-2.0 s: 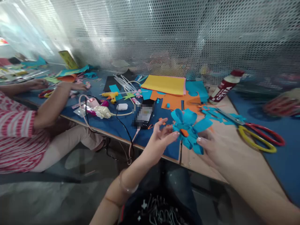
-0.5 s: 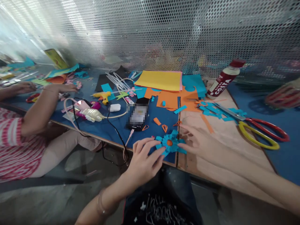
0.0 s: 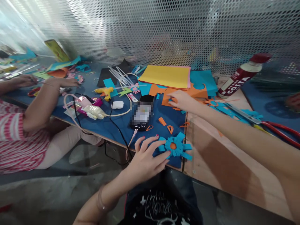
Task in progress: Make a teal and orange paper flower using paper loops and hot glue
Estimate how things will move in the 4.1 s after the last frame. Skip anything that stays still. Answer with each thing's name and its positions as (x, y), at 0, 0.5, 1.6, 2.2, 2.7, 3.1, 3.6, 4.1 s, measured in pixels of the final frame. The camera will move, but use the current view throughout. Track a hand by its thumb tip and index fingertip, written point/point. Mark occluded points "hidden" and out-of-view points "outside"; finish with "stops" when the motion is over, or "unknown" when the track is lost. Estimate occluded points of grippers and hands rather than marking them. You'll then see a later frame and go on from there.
teal paper flower with orange center: (173, 146) (175, 146) (183, 146) (182, 150) (181, 153) (180, 154) (177, 155) (174, 155)
left hand: (163, 158)/(171, 155) (176, 148)/(169, 128) (182, 152)/(170, 115) (178, 154)/(166, 119) (180, 157)/(167, 122) (179, 158)/(161, 122) (176, 158)/(156, 121) (173, 156)/(153, 120)
right hand: (167, 103)/(166, 97) (173, 124)/(170, 126) (180, 126)/(171, 123) (179, 134)/(168, 128) (179, 134)/(168, 126) (176, 134)/(165, 125) (176, 133)/(165, 125) (173, 136)/(164, 131)

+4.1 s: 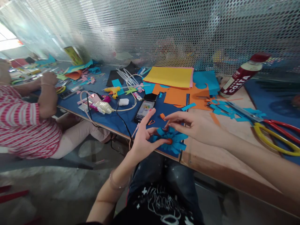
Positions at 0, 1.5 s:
teal paper flower with orange center: (170, 140) (164, 132)
left hand: (170, 142)/(153, 110) (163, 128)/(149, 108)

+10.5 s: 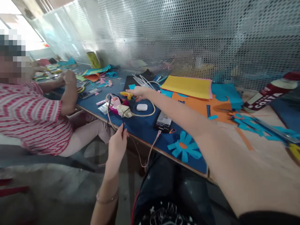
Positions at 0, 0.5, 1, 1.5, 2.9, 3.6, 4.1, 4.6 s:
teal paper flower with orange center: (183, 146) (186, 147) (183, 148) (182, 144) (198, 146) (203, 159) (206, 165) (205, 164)
left hand: (126, 130)/(125, 123) (188, 168)/(190, 145) (180, 166)/(191, 147) (181, 153)/(191, 146) (200, 150)/(201, 144) (214, 166)/(208, 161) (214, 166)/(213, 167) (215, 170)/(212, 167)

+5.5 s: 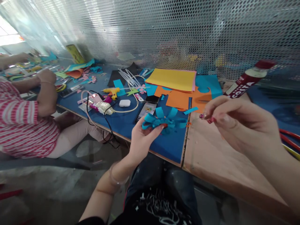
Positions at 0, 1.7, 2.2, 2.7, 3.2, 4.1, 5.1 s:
teal paper flower with orange center: (164, 122) (178, 126) (191, 138) (188, 134) (190, 137) (189, 136) (200, 129)
left hand: (162, 126)/(158, 120) (169, 125)/(167, 124) (176, 131)/(180, 132) (184, 133)/(181, 129) (177, 128)/(178, 121) (181, 133)/(176, 120) (169, 130)/(163, 116)

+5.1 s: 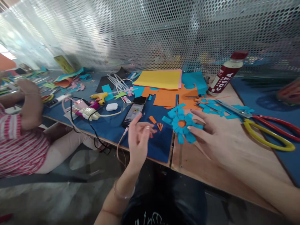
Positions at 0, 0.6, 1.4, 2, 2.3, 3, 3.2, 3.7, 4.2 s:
teal paper flower with orange center: (182, 124) (202, 119) (159, 141) (160, 141) (160, 141) (161, 133) (161, 133) (161, 132) (161, 135)
orange paper loop: (153, 119) (153, 119) (146, 120) (141, 139) (137, 138) (146, 142) (148, 141) (151, 139) (148, 142)
left hand: (150, 128)/(144, 115) (149, 121)/(154, 118) (145, 121)/(147, 121) (142, 146)/(141, 147) (140, 146)/(138, 149) (146, 143)/(145, 148) (147, 143)/(146, 148) (151, 143)/(149, 148) (148, 147)/(146, 151)
right hand: (189, 125)/(189, 110) (209, 117)/(203, 99) (163, 140)/(154, 124) (164, 152)/(159, 131) (163, 148)/(157, 130) (163, 142)/(161, 117) (163, 142)/(160, 117) (163, 140)/(162, 115) (162, 142)/(162, 120)

